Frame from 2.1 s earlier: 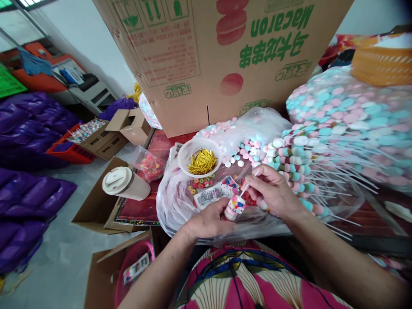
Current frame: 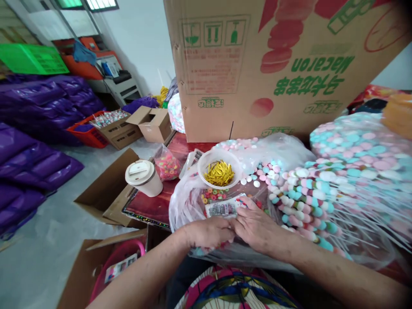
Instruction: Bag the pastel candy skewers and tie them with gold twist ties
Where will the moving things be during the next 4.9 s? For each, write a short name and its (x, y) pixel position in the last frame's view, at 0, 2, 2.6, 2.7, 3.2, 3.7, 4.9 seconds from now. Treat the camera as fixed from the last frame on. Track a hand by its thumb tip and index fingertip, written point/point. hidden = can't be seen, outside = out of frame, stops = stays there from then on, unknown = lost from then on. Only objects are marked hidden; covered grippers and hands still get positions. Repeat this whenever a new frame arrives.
pastel candy skewer: (216, 244) (202, 187) (199, 188) (203, 188) (221, 202) (221, 221) (240, 240)
clear printed candy bag: (216, 245) (202, 189) (199, 189) (203, 190) (221, 203) (220, 223) (240, 242)
gold twist tie: hidden hidden (208, 176) (224, 162) (224, 186) (227, 199) (236, 211)
left hand: (233, 235)/(232, 247) (203, 171)/(201, 174) (201, 171)/(199, 173) (206, 173)/(204, 175) (224, 185)/(222, 194) (228, 202)/(228, 194) (234, 205)/(238, 224)
right hand: (235, 226)/(231, 233) (209, 167)/(209, 168) (207, 174)/(214, 185) (221, 172)/(219, 177) (227, 187)/(220, 170) (228, 202)/(230, 210) (243, 211)/(247, 224)

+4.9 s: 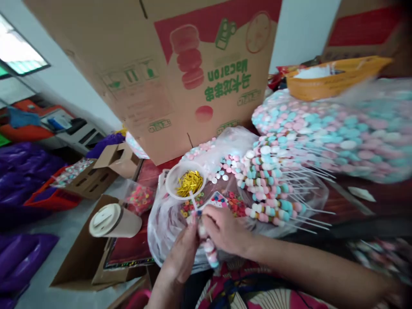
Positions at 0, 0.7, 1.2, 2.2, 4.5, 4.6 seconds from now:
clear printed candy bag: hidden hidden (213, 207) (238, 224) (226, 219) (226, 219)
left hand: (194, 214)/(205, 228) (272, 231)/(273, 224) (211, 212)/(207, 205) (246, 226)/(243, 230) (221, 219)/(225, 237) (221, 217)/(220, 236)
right hand: (204, 215)/(210, 225) (283, 245)/(276, 231) (287, 222)/(282, 221) (249, 218)/(253, 226) (303, 208)/(285, 203) (303, 211)/(282, 208)

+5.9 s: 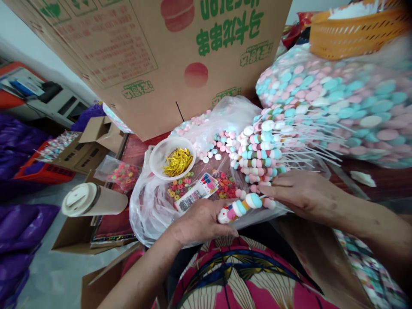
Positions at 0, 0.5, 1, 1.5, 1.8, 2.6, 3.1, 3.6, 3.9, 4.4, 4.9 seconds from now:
clear printed candy bag: (220, 217) (216, 221) (218, 210) (217, 212) (218, 214) (215, 210) (204, 219) (198, 230) (189, 235) (172, 235) (158, 235)
pastel candy skewer: (241, 208) (239, 207) (230, 209) (221, 210) (220, 213) (216, 209) (207, 216) (197, 226) (189, 231) (173, 230) (158, 230)
left hand: (238, 234)/(238, 209) (237, 241)/(235, 229) (232, 218)/(229, 211) (225, 238)/(231, 206) (229, 234)/(231, 218) (232, 216)/(228, 213) (209, 209)/(214, 217) (195, 199)/(198, 203) (199, 213)/(201, 215) (190, 224)/(190, 230) (159, 208)/(166, 214)
right hand: (270, 195)/(259, 195) (267, 194)/(252, 188) (271, 204)/(251, 200) (251, 200)/(247, 207) (244, 205)/(235, 213) (232, 199)/(226, 204) (217, 191)/(203, 189) (197, 206)/(209, 213) (196, 201)/(200, 209) (200, 220)/(202, 227) (178, 165)/(178, 169)

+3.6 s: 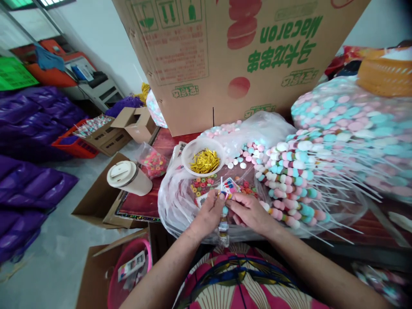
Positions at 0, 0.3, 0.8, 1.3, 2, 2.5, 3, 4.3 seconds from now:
clear printed candy bag: (223, 225) (214, 227) (198, 223) (183, 220) (191, 210) (190, 204) (202, 215) (220, 220)
pastel candy skewer: (223, 221) (215, 224) (198, 219) (184, 216) (191, 207) (190, 201) (203, 210) (220, 216)
gold twist tie: hidden hidden hidden hidden (203, 154) (200, 159) (205, 194) (220, 195)
left hand: (225, 195)/(225, 201) (227, 209)/(227, 212) (215, 218)/(214, 224) (188, 196)/(192, 204) (192, 189)/(194, 191) (190, 184)/(192, 187) (204, 196)/(208, 198) (219, 189)/(217, 186)
right hand: (226, 202)/(236, 212) (226, 198)/(228, 206) (223, 218)/(223, 225) (206, 162)/(206, 166) (205, 156)/(204, 160) (199, 164)/(198, 167) (209, 192)/(197, 173) (221, 194)/(225, 205)

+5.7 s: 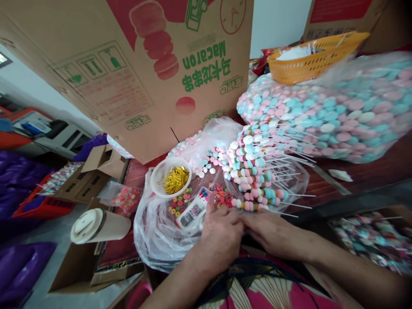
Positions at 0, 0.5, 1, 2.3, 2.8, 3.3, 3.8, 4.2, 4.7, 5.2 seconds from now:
clear printed candy bag: (193, 210) (200, 199) (196, 205) (197, 200) (224, 206) (226, 206) (225, 207) (220, 204) (216, 203) (215, 210)
pastel candy skewer: hidden hidden hidden hidden hidden hidden hidden hidden (256, 194) (245, 202)
left hand: (242, 230)/(249, 228) (202, 204)/(196, 200) (199, 204)/(200, 210) (200, 202)/(201, 198) (224, 215)/(220, 224) (227, 214)/(225, 218) (225, 212)/(224, 221) (210, 212)/(218, 210) (207, 211)/(214, 210) (217, 215)/(220, 206)

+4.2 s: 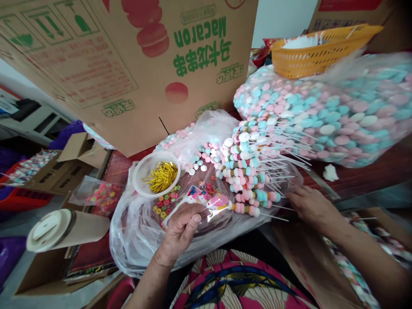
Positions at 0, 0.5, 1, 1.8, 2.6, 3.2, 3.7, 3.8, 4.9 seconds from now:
clear printed candy bag: (209, 210) (206, 208) (206, 216) (206, 238) (190, 256) (187, 235) (195, 229) (195, 228) (198, 214)
pastel candy skewer: hidden (250, 198) (237, 206) (223, 231) (214, 230) (206, 228) (206, 226) (206, 225) (203, 212)
left hand: (198, 217)/(207, 214) (195, 216)/(203, 215) (206, 221)/(210, 210) (232, 259)/(237, 225) (223, 269)/(220, 246) (191, 263)/(195, 240) (198, 242)/(198, 226) (197, 237)/(197, 224) (205, 240)/(208, 216)
right hand: (296, 199)/(287, 199) (289, 197)/(273, 189) (275, 196)/(256, 194) (254, 214)/(236, 215) (244, 217)/(229, 212) (241, 218)/(227, 216) (241, 219)/(234, 225) (240, 218)/(234, 225) (232, 205)/(228, 209)

